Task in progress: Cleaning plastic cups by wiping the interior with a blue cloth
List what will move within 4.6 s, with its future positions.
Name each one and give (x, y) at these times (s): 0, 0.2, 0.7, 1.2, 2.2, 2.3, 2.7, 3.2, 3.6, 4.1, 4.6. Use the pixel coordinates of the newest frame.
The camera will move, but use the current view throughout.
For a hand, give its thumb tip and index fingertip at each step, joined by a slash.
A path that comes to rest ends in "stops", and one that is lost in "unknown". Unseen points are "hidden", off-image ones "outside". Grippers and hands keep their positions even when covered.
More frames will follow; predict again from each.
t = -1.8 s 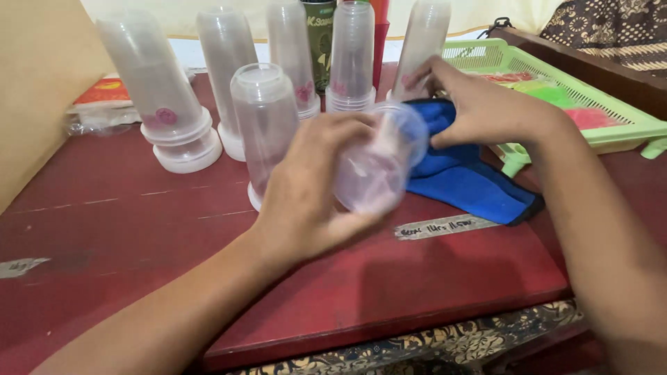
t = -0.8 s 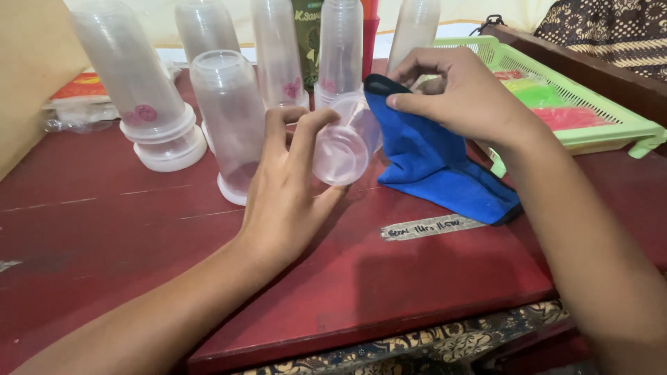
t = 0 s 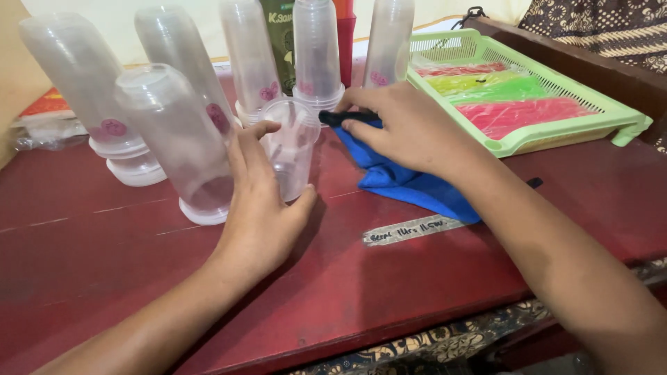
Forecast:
clear plastic cup with pink sticker: (289, 148) (302, 134) (306, 135) (313, 131) (298, 123) (299, 124) (301, 130) (314, 139) (315, 142) (299, 126) (299, 127)
blue cloth with black trim: (412, 177) (406, 175) (395, 184) (394, 183) (396, 196) (396, 196) (386, 185) (400, 173) (396, 187) (384, 192) (384, 187)
left hand: (301, 191)/(280, 134) (313, 176)/(290, 114) (325, 173)/(284, 107) (322, 183)/(289, 110) (320, 175)/(268, 107) (315, 183)/(263, 106) (313, 187)/(275, 111) (321, 199)/(298, 107) (333, 191)/(291, 115) (314, 161)/(286, 109) (302, 149)/(278, 92)
right hand: (347, 124)/(332, 110) (352, 112)/(347, 93) (330, 140)/(300, 118) (333, 141)/(302, 126) (326, 181)/(289, 179) (325, 180)/(290, 178) (329, 137)/(303, 125) (358, 102)/(337, 85) (343, 135)/(293, 133) (334, 143)/(299, 152) (319, 135)/(299, 93)

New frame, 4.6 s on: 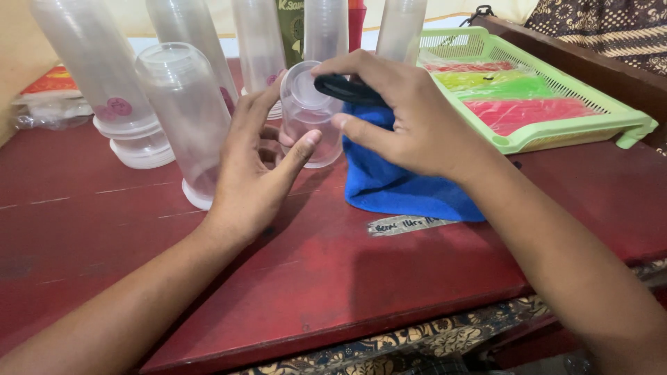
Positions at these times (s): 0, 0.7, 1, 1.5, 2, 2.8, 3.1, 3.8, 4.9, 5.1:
clear plastic cup with pink sticker: (313, 112) (342, 129) (332, 135) (339, 141) (344, 128) (337, 126) (340, 129) (341, 116) (317, 99) (314, 99)
blue cloth with black trim: (398, 175) (420, 162) (414, 167) (426, 165) (423, 164) (414, 164) (415, 165) (417, 162) (405, 165) (406, 168)
left hand: (315, 135)/(292, 76) (338, 189)/(314, 89) (333, 189)/(308, 86) (340, 198)/(319, 93) (352, 180)/(317, 111) (350, 180)/(310, 115) (352, 186)/(319, 114) (359, 175)/(313, 92) (334, 157)/(287, 90) (329, 149)/(285, 86)
right hand: (335, 120)/(317, 76) (376, 70)/(379, 56) (374, 75)/(342, 69) (396, 95)/(360, 89) (399, 84)/(355, 70) (380, 90)/(362, 62) (366, 86)/(341, 60) (365, 78)/(358, 39) (361, 107)/(330, 81) (359, 118)/(323, 105)

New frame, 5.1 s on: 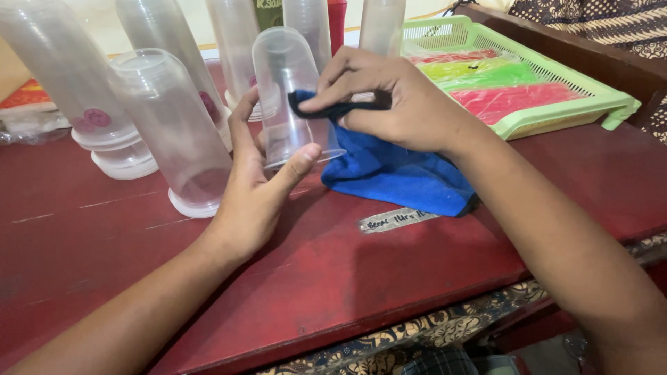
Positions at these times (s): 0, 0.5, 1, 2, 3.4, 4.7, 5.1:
clear plastic cup with pink sticker: (293, 100) (301, 104) (292, 91) (303, 99) (312, 117) (320, 118) (331, 125)
blue cloth with black trim: (391, 165) (401, 174) (408, 172) (404, 174) (410, 179) (415, 168) (409, 157)
left hand: (311, 150)/(262, 88) (326, 159)/(270, 89) (308, 146)/(260, 81) (322, 156)/(265, 83) (322, 156)/(279, 100) (336, 167)/(306, 84) (352, 186)/(317, 87)
right hand: (340, 116)/(302, 105) (364, 146)/(337, 155) (369, 144)/(342, 144) (362, 126)/(345, 122) (346, 166)/(323, 158) (368, 118)/(357, 113) (362, 73)/(344, 59)

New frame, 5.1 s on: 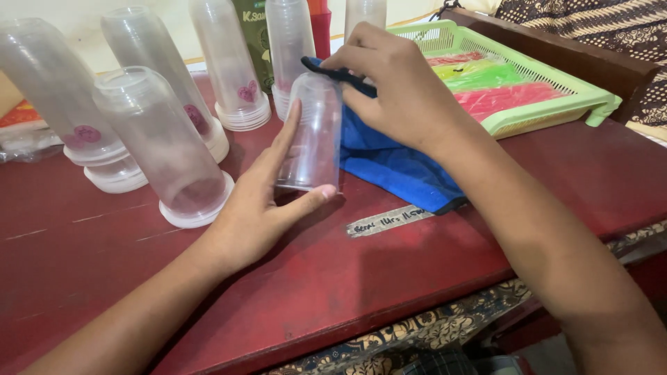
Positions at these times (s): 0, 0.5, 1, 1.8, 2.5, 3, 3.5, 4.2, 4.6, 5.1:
clear plastic cup with pink sticker: (311, 133) (297, 128) (296, 132) (285, 136) (293, 134) (287, 130) (290, 139) (282, 141) (282, 135) (286, 132)
blue cloth with black trim: (391, 161) (393, 184) (395, 182) (396, 186) (387, 187) (373, 190) (385, 180) (386, 188) (368, 191) (380, 193)
left hand: (334, 192)/(296, 97) (311, 171)/(255, 93) (299, 165)/(271, 109) (284, 148)/(259, 113) (318, 191)/(270, 110) (318, 182)/(273, 110) (293, 162)/(268, 112) (296, 164)/(273, 111) (309, 181)/(256, 110) (313, 177)/(272, 117)
right hand: (340, 82)/(322, 70) (324, 174)/(298, 165) (341, 174)/(317, 160) (346, 169)/(340, 167) (316, 155)/(301, 158) (296, 153)/(283, 154) (344, 149)/(332, 143) (330, 160)/(324, 153) (290, 154)/(268, 155) (311, 169)/(304, 160)

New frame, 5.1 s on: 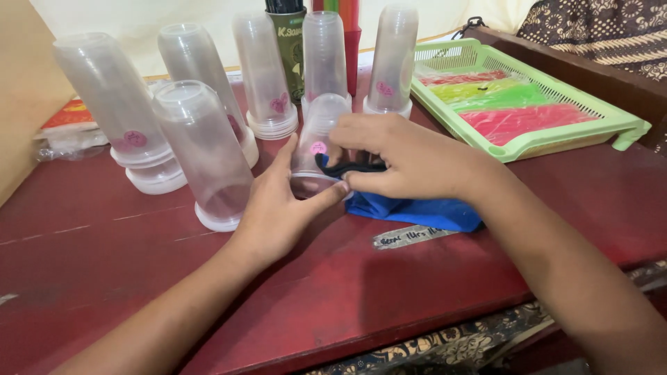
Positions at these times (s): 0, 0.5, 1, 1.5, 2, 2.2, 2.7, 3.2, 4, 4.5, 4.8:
clear plastic cup with pink sticker: (322, 144) (313, 142) (326, 140) (303, 136) (323, 138) (332, 146) (329, 152) (324, 146) (339, 148) (335, 151) (330, 150)
blue cloth with black trim: (412, 206) (414, 205) (411, 211) (411, 209) (405, 204) (408, 189) (413, 209) (413, 210) (408, 215) (417, 183) (415, 194)
left hand: (347, 188)/(307, 129) (337, 177)/(309, 131) (347, 194)/(304, 129) (334, 183)/(274, 129) (341, 201)/(294, 121) (347, 207)/(308, 122) (356, 207)/(313, 130) (351, 199)/(306, 134) (350, 223)/(321, 127) (349, 217)/(312, 128) (351, 213)/(307, 130)
right hand: (346, 180)/(340, 172) (366, 172)/(348, 175) (340, 187)/(313, 174) (351, 179)/(338, 172) (343, 157)/(326, 150) (367, 112)/(357, 98) (335, 173)/(314, 162) (347, 187)/(339, 185) (334, 191)/(320, 176) (384, 99)/(376, 85) (357, 137)/(341, 123)

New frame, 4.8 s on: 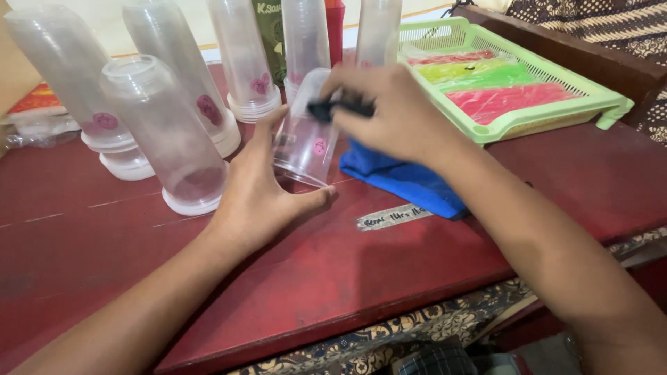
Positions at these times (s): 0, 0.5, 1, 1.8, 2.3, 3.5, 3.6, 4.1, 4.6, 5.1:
clear plastic cup with pink sticker: (311, 128) (304, 123) (301, 123) (308, 128) (305, 133) (282, 122) (276, 111) (282, 88) (275, 66) (280, 81)
blue cloth with black trim: (398, 172) (401, 197) (398, 193) (395, 169) (392, 185) (394, 189) (394, 194) (388, 196) (380, 187) (380, 185)
left hand: (333, 193)/(286, 107) (329, 188)/(281, 106) (324, 187)/(279, 106) (331, 191)/(285, 103) (340, 190)/(291, 111) (303, 159)/(270, 118) (292, 131)/(265, 109) (255, 120)/(256, 89) (296, 133)/(259, 74) (303, 139)/(258, 84)
right hand: (338, 114)/(321, 99) (326, 173)/(319, 169) (335, 175)/(327, 170) (355, 91)/(346, 79) (328, 126)/(314, 114) (331, 159)/(318, 156) (325, 180)/(314, 171) (321, 158)/(311, 156) (309, 126)/(295, 116) (325, 123)/(330, 134)

